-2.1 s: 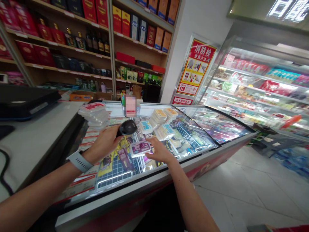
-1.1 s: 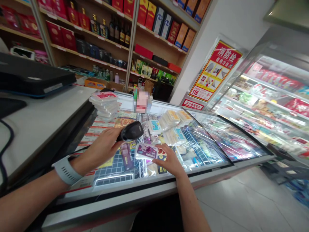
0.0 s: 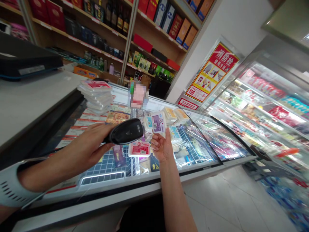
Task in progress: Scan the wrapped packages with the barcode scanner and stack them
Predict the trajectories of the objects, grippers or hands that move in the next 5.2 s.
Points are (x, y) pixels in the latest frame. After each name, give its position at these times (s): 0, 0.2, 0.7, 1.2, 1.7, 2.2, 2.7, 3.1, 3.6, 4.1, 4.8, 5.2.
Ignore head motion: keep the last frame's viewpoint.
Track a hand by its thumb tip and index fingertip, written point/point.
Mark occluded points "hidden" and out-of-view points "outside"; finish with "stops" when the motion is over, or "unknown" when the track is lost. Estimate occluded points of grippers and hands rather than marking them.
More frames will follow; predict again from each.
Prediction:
black barcode scanner: (126, 131) (126, 132) (126, 132) (127, 133) (127, 133) (127, 134) (120, 122) (116, 119) (116, 119) (119, 123) (127, 134) (130, 139)
purple-label wrapped package: (158, 123) (159, 124) (158, 124) (157, 125) (157, 125) (157, 125) (158, 120) (153, 120) (152, 121) (152, 121) hidden hidden
red-label wrapped package: (140, 150) (140, 150) (140, 150) (140, 150) (140, 150) (140, 150) (140, 150) (140, 150) (141, 150) (152, 145) (159, 134) (161, 134)
left hand: (115, 141)/(122, 133) (116, 141)/(123, 132) (116, 143)/(122, 134) (116, 143)/(122, 135) (116, 143)/(122, 133) (116, 145)/(122, 136) (112, 135)/(115, 128) (110, 130)/(108, 128) (110, 131)/(111, 122) (113, 135)/(114, 124) (118, 150)/(119, 136) (122, 155)/(122, 142)
right hand: (167, 126)/(158, 135) (167, 127)/(159, 135) (167, 126)/(158, 135) (166, 128)/(158, 137) (167, 127)/(158, 136) (166, 128)/(158, 136) (159, 124)/(162, 128) (149, 125)/(161, 124) (144, 155)/(148, 139) (150, 152)/(159, 142) (154, 139)/(165, 133) (156, 138)/(166, 133)

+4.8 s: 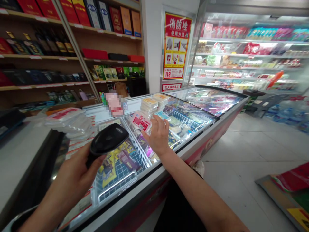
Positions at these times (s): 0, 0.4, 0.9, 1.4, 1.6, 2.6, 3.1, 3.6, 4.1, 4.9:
black barcode scanner: (109, 139) (114, 141) (116, 142) (116, 143) (108, 138) (86, 132) (86, 131) (85, 131) (51, 125) (44, 125)
red-label wrapped package: (141, 123) (143, 123) (142, 123) (143, 123) (144, 120) (139, 116) stops
red-label wrapped package: (64, 114) (64, 114) (64, 114) (64, 114) (64, 114) (64, 114) (69, 115) (77, 125) (86, 135) (89, 134)
left hand: (106, 155)/(104, 144) (111, 157)/(110, 147) (114, 157)/(113, 148) (112, 157)/(112, 145) (105, 152)/(105, 144) (83, 149)/(81, 134) (81, 148)/(82, 137) (80, 146)/(80, 133) (56, 140)/(52, 141) (49, 140)/(42, 136)

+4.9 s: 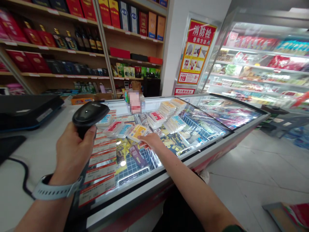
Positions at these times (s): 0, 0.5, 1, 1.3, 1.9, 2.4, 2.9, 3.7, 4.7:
black barcode scanner: (90, 115) (124, 127) (130, 131) (130, 131) (113, 122) (100, 117) (103, 118) (116, 122) (131, 130)
yellow-label wrapped package: (138, 132) (148, 123) (146, 123) (146, 123) (156, 114) stops
red-label wrapped package: hidden (138, 132) (138, 132) (138, 132) (138, 132) (138, 132) (138, 132) (148, 127) (149, 125)
left hand: (93, 127)/(87, 123) (120, 139)/(120, 132) (126, 142)/(127, 133) (126, 142)/(127, 131) (113, 134)/(109, 130) (101, 129)/(97, 125) (104, 130)/(98, 125) (115, 135)/(113, 128) (127, 142)/(127, 137)
right hand: (137, 137)/(142, 142) (154, 128)/(154, 127) (155, 128)/(154, 125) (155, 128)/(154, 125) (162, 118)/(162, 116) (152, 122)/(156, 119) (135, 135)/(142, 142) (152, 131)/(154, 131) (155, 128)/(156, 126)

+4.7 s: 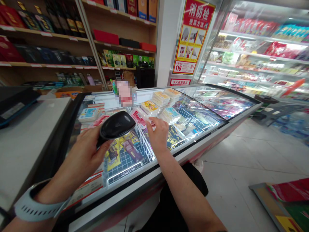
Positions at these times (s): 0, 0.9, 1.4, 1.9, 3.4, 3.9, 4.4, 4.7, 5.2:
black barcode scanner: (117, 125) (83, 112) (81, 111) (80, 111) (119, 128) (119, 128) (119, 127) stops
red-label wrapped package: (140, 118) (149, 103) (152, 103) stops
red-label wrapped package: (123, 126) (123, 126) (123, 126) (130, 134) (143, 117) (144, 117) (144, 117) (147, 113) (148, 111)
left hand: (111, 139)/(113, 132) (84, 127)/(79, 122) (83, 126)/(78, 118) (82, 126)/(76, 119) (115, 142)/(115, 127) (114, 142)/(115, 130) (115, 141)/(116, 131) (111, 141)/(111, 132) (112, 142)/(114, 133)
right hand: (147, 121)/(148, 119) (151, 109)/(151, 108) (135, 124)/(123, 118) (142, 140)/(140, 130) (145, 126)/(154, 118) (144, 125)/(154, 118) (145, 125)/(155, 118) (149, 122)/(157, 114) (150, 120)/(157, 112)

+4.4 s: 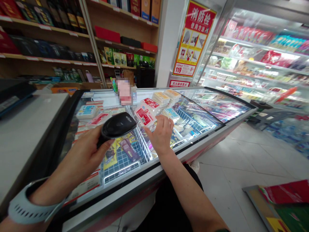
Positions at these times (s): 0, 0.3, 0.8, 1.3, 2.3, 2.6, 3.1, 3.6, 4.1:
black barcode scanner: (118, 126) (115, 124) (116, 126) (117, 126) (94, 114) (50, 102) (53, 104) (66, 104) (73, 107)
red-label wrapped package: (144, 116) (147, 112) (148, 110) (148, 111) (152, 104) (152, 102) stops
blue-label wrapped package: (111, 123) (111, 123) (111, 123) (111, 123) (111, 123) (111, 123) (111, 124) (122, 132) (124, 132)
left hand: (114, 139)/(115, 129) (111, 139)/(111, 130) (112, 140)/(113, 131) (112, 141)/(114, 126) (93, 128)/(90, 127) (60, 117)/(50, 113) (58, 119)/(49, 114) (69, 120)/(62, 116) (74, 122)/(67, 116)
right hand: (144, 124)/(154, 118) (149, 121)/(156, 114) (149, 120)/(157, 112) (149, 119)/(157, 113) (152, 112)/(163, 106) (154, 107)/(164, 101) (104, 132)/(121, 118) (124, 138)/(138, 131) (133, 138)/(131, 125)

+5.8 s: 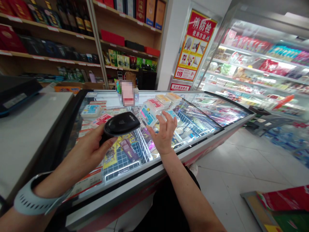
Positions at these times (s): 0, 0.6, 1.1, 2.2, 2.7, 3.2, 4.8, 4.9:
black barcode scanner: (121, 124) (121, 124) (123, 126) (119, 122) (90, 112) (56, 100) hidden (103, 114)
blue-label wrapped package: (148, 115) (148, 115) (149, 115) (161, 111) (174, 116) (171, 115) stops
red-label wrapped package: (103, 120) (103, 120) (103, 120) (103, 120) (103, 120) (103, 120) (145, 122) (149, 118)
right hand: (148, 125)/(155, 117) (148, 124)/(155, 116) (150, 124)/(157, 116) (158, 119)/(171, 113) (173, 118)/(181, 116) (131, 124)/(124, 118) (144, 130)/(151, 119) (151, 126)/(157, 117)

